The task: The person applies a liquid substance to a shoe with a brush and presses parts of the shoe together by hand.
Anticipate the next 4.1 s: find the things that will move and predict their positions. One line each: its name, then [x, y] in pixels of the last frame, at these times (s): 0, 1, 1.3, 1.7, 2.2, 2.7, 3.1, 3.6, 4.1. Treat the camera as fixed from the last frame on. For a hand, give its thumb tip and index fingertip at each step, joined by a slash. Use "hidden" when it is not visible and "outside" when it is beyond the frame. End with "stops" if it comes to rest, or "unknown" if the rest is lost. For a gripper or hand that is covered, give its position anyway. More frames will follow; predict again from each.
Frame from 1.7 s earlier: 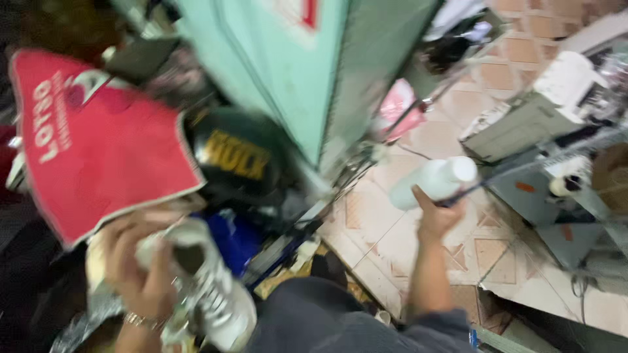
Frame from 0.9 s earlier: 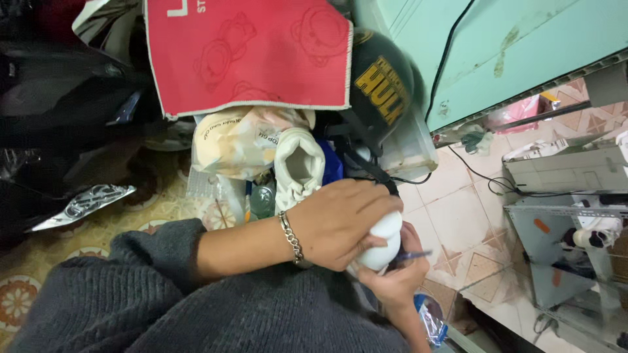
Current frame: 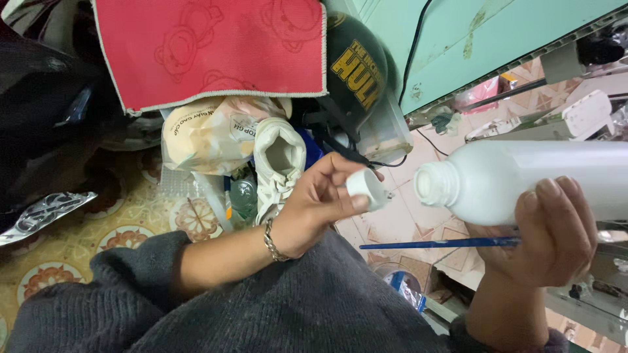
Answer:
white plastic bottle: [535, 182] [529, 176] [516, 176] [512, 173] [516, 169] [516, 170] [524, 166] stops
white bottle cap: [367, 189] [376, 196] stops
blue-handled paintbrush: [461, 242] [451, 256] [446, 262] [446, 265] [449, 261] [450, 261] [461, 260] stops
left hand: [364, 202]/[361, 176] [390, 228]/[359, 164] [397, 228]/[365, 165] [396, 232]/[367, 167] [396, 231]/[367, 168] [399, 229]/[373, 172] stops
right hand: [476, 211]/[525, 202] [494, 232]/[492, 209] [514, 247]/[502, 212] [508, 256]/[499, 224] [484, 237]/[511, 227] [513, 253]/[506, 218] [519, 244]/[522, 227] [510, 229]/[526, 222] [529, 232]/[531, 223]

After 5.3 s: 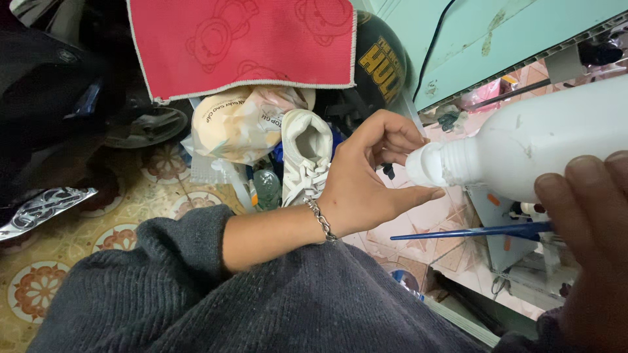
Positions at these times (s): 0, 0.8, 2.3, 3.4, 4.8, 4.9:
white plastic bottle: [554, 139] [553, 141] [494, 162] [443, 113] [411, 125] [411, 125]
white bottle cap: [420, 166] [420, 166] [415, 141] [248, 130] [305, 47] [306, 46]
blue-handled paintbrush: [489, 230] [485, 231] [472, 203] [496, 131] [435, 182] [438, 186]
left hand: [441, 191]/[417, 142] [441, 190]/[418, 142] [425, 161]/[396, 122] [260, 143]/[225, 120] [307, 70]/[300, 31] [308, 74]/[299, 32]
right hand: [549, 190]/[551, 183] [542, 211]/[526, 187] [449, 159]/[523, 146] [429, 121]/[479, 103] [412, 179]/[427, 168] [411, 183]/[425, 172]

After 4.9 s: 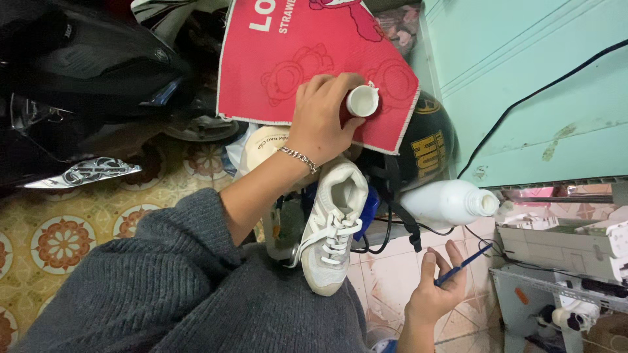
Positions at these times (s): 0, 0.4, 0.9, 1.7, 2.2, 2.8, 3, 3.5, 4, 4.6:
blue-handled paintbrush: [459, 267] [475, 293] [438, 262] [397, 191] [470, 208] [445, 141] [442, 139] [448, 120] [447, 120] [452, 124]
white sneaker: [334, 227] [334, 227] [330, 242] [322, 244] [324, 239] [319, 236] [320, 235] [318, 229] stops
left hand: [357, 123]/[360, 87] [343, 148]/[340, 131] [342, 231]/[343, 195] [341, 237]/[331, 197] [347, 251]/[342, 221] [342, 230]/[310, 181] [342, 225]/[324, 190] [340, 225]/[319, 191] [341, 228]/[331, 196] [337, 230]/[328, 198]
right hand: [432, 254]/[449, 247] [462, 272]/[445, 273] [402, 237]/[397, 230] [358, 200]/[358, 194] [527, 229]/[500, 197] [425, 123]/[442, 122] [415, 121]/[428, 117] [437, 108]/[447, 112] [438, 105]/[442, 112] [467, 115]/[463, 120]

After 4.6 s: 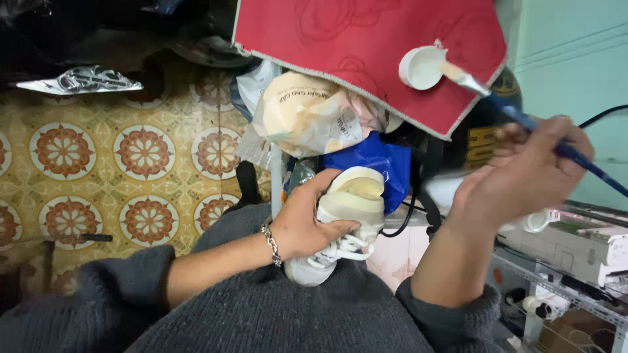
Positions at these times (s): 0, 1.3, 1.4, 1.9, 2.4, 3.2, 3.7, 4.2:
blue-handled paintbrush: [535, 127] [475, 204] [473, 205] [475, 198] [467, 202] [461, 210] [530, 144] [509, 140]
left hand: [357, 222]/[352, 182] [359, 222]/[349, 175] [360, 223]/[350, 175] [361, 222]/[351, 178] [359, 223]/[354, 179] [355, 228]/[353, 180] [357, 217]/[348, 172] [356, 214]/[346, 168]
right hand: [561, 122]/[552, 126] [480, 196]/[482, 193] [460, 195]/[465, 199] [483, 190]/[483, 191] [466, 194]/[464, 189] [462, 193]/[471, 197] [523, 130]/[538, 129] [498, 124]/[514, 123]

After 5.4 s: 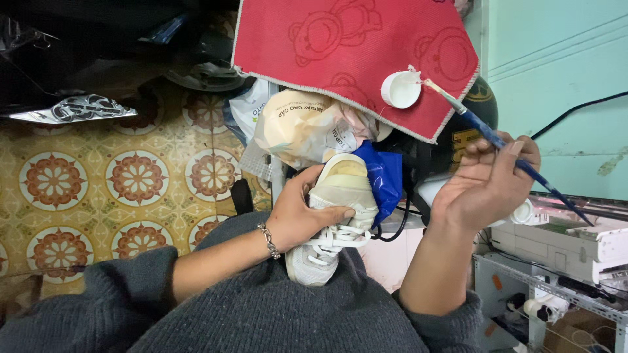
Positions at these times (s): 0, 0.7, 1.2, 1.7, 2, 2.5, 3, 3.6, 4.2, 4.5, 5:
blue-handled paintbrush: [502, 146] [534, 181] [471, 203] [455, 201] [460, 200] [452, 196] [450, 193] [450, 194] [453, 197] [453, 200] [497, 164]
right hand: [516, 143]/[514, 143] [549, 190]/[549, 190] [471, 197]/[486, 199] [439, 193]/[456, 199] [447, 193]/[466, 199] [437, 189]/[454, 196] [433, 187]/[452, 193] [433, 186]/[450, 192] [434, 187]/[452, 193] [437, 190]/[455, 200] [479, 139]/[491, 150]

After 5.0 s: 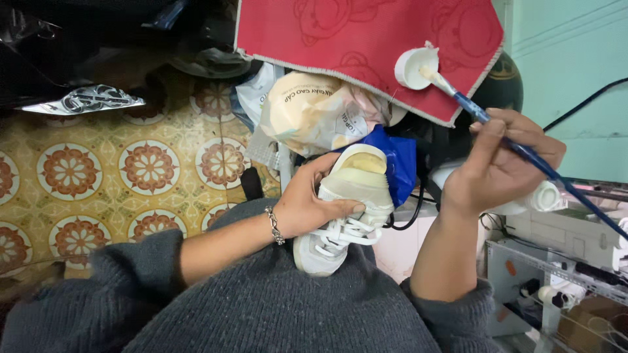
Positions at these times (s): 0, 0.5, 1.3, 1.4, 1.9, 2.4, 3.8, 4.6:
blue-handled paintbrush: [520, 149] [506, 127] [525, 127] [525, 131] [540, 120] [541, 169] [487, 196] [490, 203]
right hand: [500, 121]/[514, 133] [482, 103]/[497, 115] [500, 93]/[516, 109] [505, 100]/[521, 115] [549, 116]/[545, 128] [542, 150]/[547, 163] [461, 191]/[500, 197] [465, 197]/[503, 204]

